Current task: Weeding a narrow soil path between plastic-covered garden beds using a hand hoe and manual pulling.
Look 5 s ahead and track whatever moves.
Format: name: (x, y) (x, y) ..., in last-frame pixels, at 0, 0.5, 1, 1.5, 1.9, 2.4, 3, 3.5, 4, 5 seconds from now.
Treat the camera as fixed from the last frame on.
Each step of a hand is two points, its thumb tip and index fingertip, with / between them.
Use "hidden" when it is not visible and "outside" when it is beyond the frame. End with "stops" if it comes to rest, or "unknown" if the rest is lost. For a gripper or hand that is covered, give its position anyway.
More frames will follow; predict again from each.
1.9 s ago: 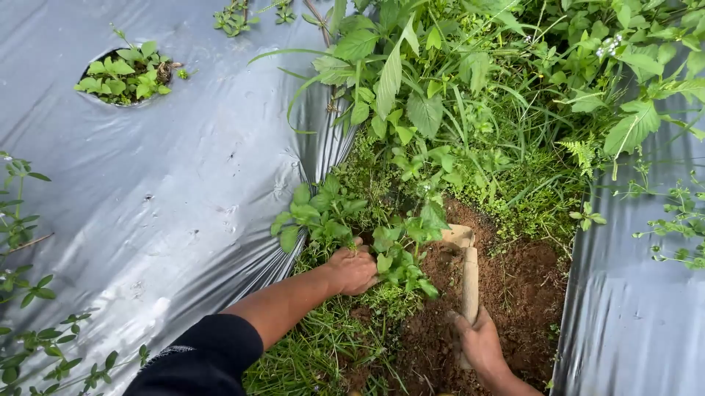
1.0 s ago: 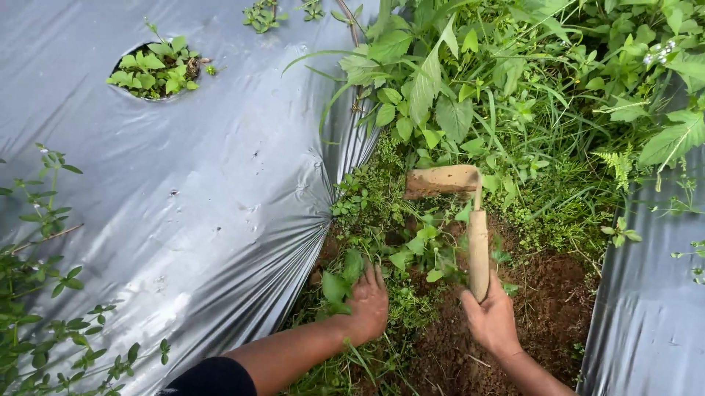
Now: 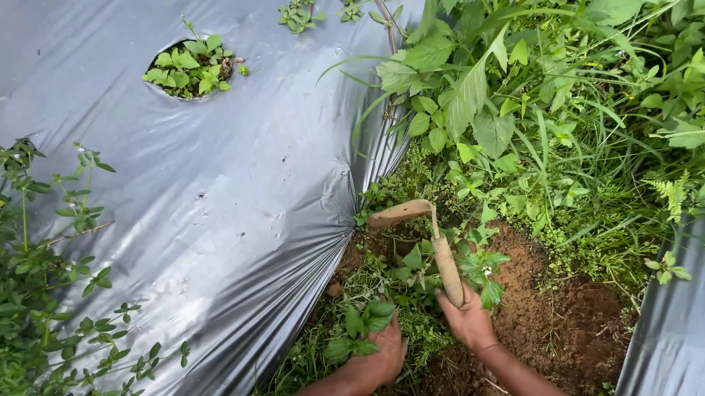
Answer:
hand hoe with wooden handle: (442, 251) (473, 245) (438, 263) (435, 247) (437, 306) (505, 257) (452, 330) (547, 260) (483, 285) (499, 250)
pile of uprooted weeds: (363, 324) (364, 326) (368, 328) (365, 323) (370, 330) (380, 312) (378, 309) (389, 299) (380, 309) (390, 315)
left hand: (394, 353)/(407, 340) (393, 355)/(406, 342) (391, 356)/(406, 342) (389, 359)/(406, 344) (397, 360)/(407, 342) (416, 331)/(415, 280) (404, 301)/(444, 268) (418, 329)/(403, 316) (394, 340)/(401, 327) (405, 270)/(404, 247)
right hand: (437, 297)/(444, 285) (449, 296)/(451, 299) (452, 308)/(452, 310) (448, 302)/(458, 307) (458, 361)/(452, 344) (485, 318)/(487, 311) outside/(452, 370) (509, 315)/(517, 307) (474, 339)/(480, 326) (479, 305)/(489, 298)

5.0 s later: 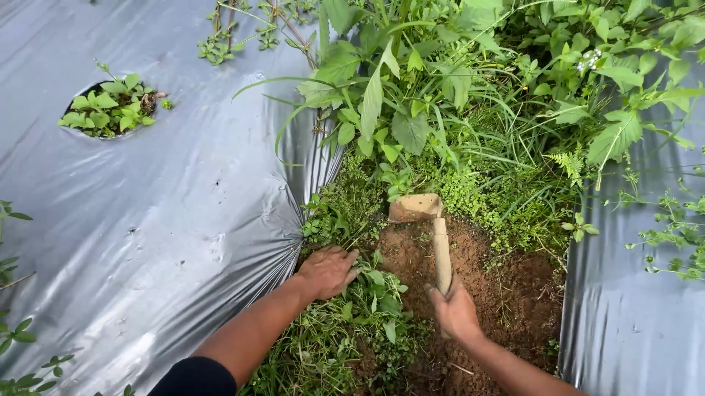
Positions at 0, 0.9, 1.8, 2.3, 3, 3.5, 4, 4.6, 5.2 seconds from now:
hand hoe with wooden handle: (441, 238) (409, 236) (403, 274) (411, 254) (400, 245) (401, 257) stops
small leafy weed clump: (321, 222) (321, 222) (321, 222) (321, 222) (321, 222) (321, 219) (323, 220) (348, 247) (344, 261)
left hand: (359, 272)/(357, 251) (356, 268)/(351, 260) (356, 282)/(353, 263) (359, 293)/(342, 276) (317, 266)/(344, 234) (315, 246)/(322, 245) (326, 261)/(337, 227) (339, 264)/(350, 262) (331, 238)/(336, 214)
right hand: (432, 292)/(440, 284) (407, 282)/(417, 271) (416, 333)/(420, 309) (414, 311)/(420, 295) (405, 292)/(406, 291) (404, 308)/(416, 304) (403, 308)/(427, 292) stops

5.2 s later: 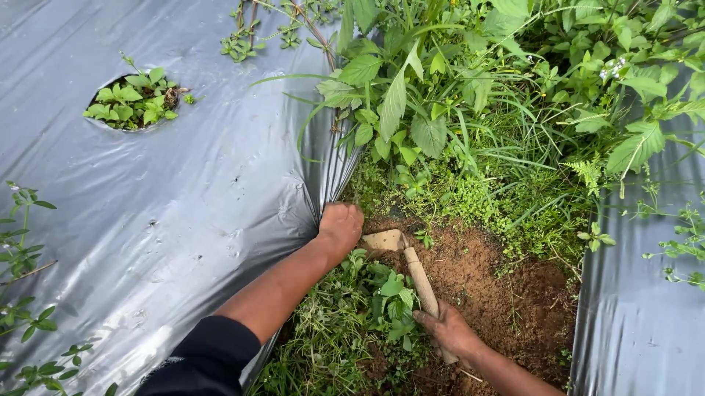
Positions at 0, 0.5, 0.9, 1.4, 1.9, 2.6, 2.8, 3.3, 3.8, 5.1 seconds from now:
hand hoe with wooden handle: (415, 265) (417, 263) (417, 266) (427, 261) (431, 264) (459, 277) (489, 271) (530, 218) (552, 221) (529, 209)
pile of uprooted weeds: (352, 319) (352, 319) (352, 319) (352, 319) (352, 319) (375, 327) (385, 309) stops
left hand: (343, 240)/(348, 216) (350, 238)/(370, 222) (345, 288)/(351, 296) (339, 269)/(368, 241) (340, 277)/(353, 252) (377, 289)/(393, 268) (434, 301)/(463, 272) (434, 253)/(428, 244) (448, 252)/(448, 236) (419, 269)/(422, 257)
right hand: (418, 314)/(442, 300) (420, 314)/(434, 301) (422, 317)/(434, 303) (430, 315)/(432, 310) (431, 315)/(435, 311) (458, 327)/(454, 326) (482, 317)/(490, 313) (504, 253)/(506, 262) (513, 257)/(515, 263) (498, 240)/(500, 244)

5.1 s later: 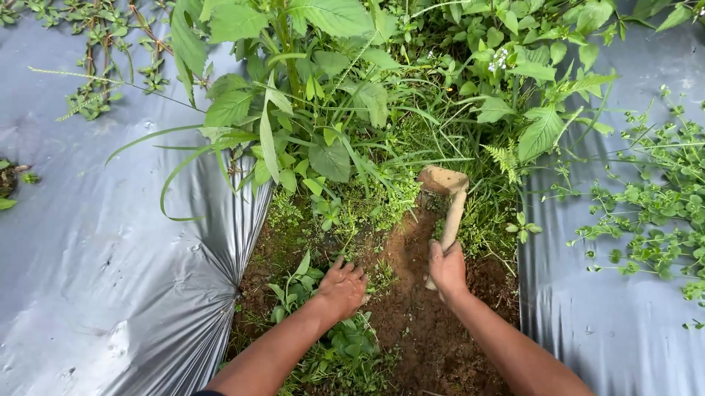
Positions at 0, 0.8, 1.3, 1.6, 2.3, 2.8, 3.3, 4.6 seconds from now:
hand hoe with wooden handle: (456, 209) (451, 206) (442, 200) (418, 237) (451, 221) (418, 236) (396, 270) (384, 311)
left hand: (361, 294)/(364, 278) (360, 267)/(359, 254) (356, 265)/(365, 249) (357, 259)/(379, 241) (351, 252)/(361, 251) (343, 254)/(350, 259) (344, 269)/(388, 258) (337, 291)/(379, 273)
right hand: (433, 248)/(437, 250) (428, 241)/(429, 245) (424, 236)/(424, 237) (412, 285)/(422, 272) (429, 266)/(432, 267) (414, 275)/(417, 271) (396, 320)/(403, 310) (386, 368)/(392, 359)

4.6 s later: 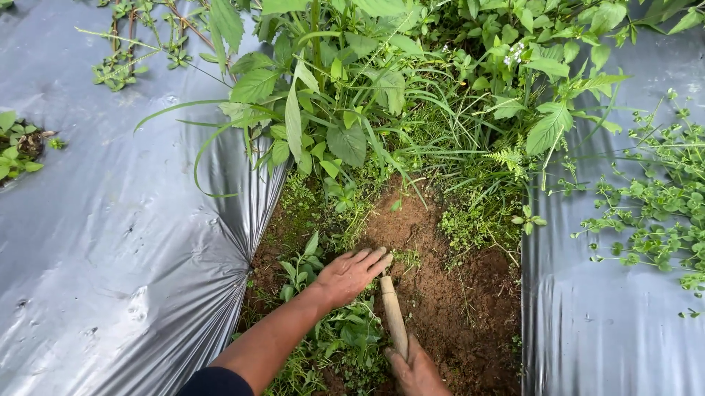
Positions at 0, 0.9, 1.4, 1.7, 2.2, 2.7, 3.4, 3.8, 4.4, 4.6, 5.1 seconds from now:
hand hoe with wooden handle: (390, 295) (437, 269) (436, 200) (407, 200) (399, 191) (375, 206) (413, 207) (402, 202) (375, 209) (400, 198) (378, 241)
left hand: (345, 273)/(386, 259) (333, 286)/(368, 279) (320, 280)/(329, 253) (323, 282)/(330, 253) (321, 283)/(330, 255) (319, 281)/(330, 257) (309, 280)/(345, 250) (322, 278)/(344, 252) (323, 277)/(342, 257) (324, 278)/(343, 256) (307, 285)/(340, 261)
right hand: (390, 348)/(395, 341) (421, 318)/(423, 322) (409, 242)/(410, 245) (393, 242)/(395, 245) (379, 236)/(381, 237) (371, 258)/(375, 255) (403, 259)/(407, 255) (386, 246)/(388, 250) (375, 257)/(381, 254) (379, 244)/(385, 237) (380, 296)/(384, 284)

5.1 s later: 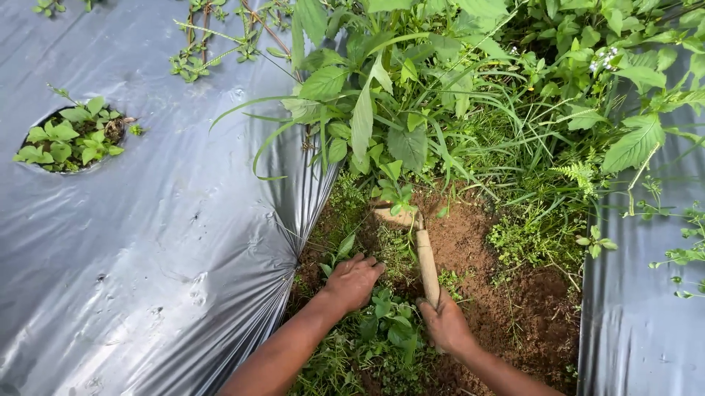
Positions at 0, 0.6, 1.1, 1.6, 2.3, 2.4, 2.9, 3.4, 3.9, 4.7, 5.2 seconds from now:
hand hoe with wooden handle: (424, 247) (458, 234) (423, 252) (413, 248) (415, 243) (416, 257) (471, 319) (434, 350) (398, 294) (470, 275) (496, 271)
pile of uprooted weeds: (372, 334) (372, 334) (371, 340) (371, 336) (373, 338) (374, 342) (350, 339) (344, 333) (330, 329) (345, 312) (328, 301)
left hand: (350, 285)/(384, 264) (347, 291)/(383, 266) (355, 296)/(371, 283) (362, 296)/(369, 281) (358, 296)/(370, 279) (366, 297)/(373, 278) (426, 372)/(424, 315) (395, 342)/(407, 319) (356, 304)/(356, 268) outside/(445, 395) (379, 331)/(403, 302)
right hand: (424, 305)/(427, 293) (447, 285)/(450, 281) (425, 301)/(430, 294) (420, 302)/(427, 294) (418, 294)/(431, 275) (433, 314)/(440, 290) (457, 376)/(474, 369) outside (409, 369)/(431, 338) (466, 338)/(495, 319) (489, 339)/(516, 319)

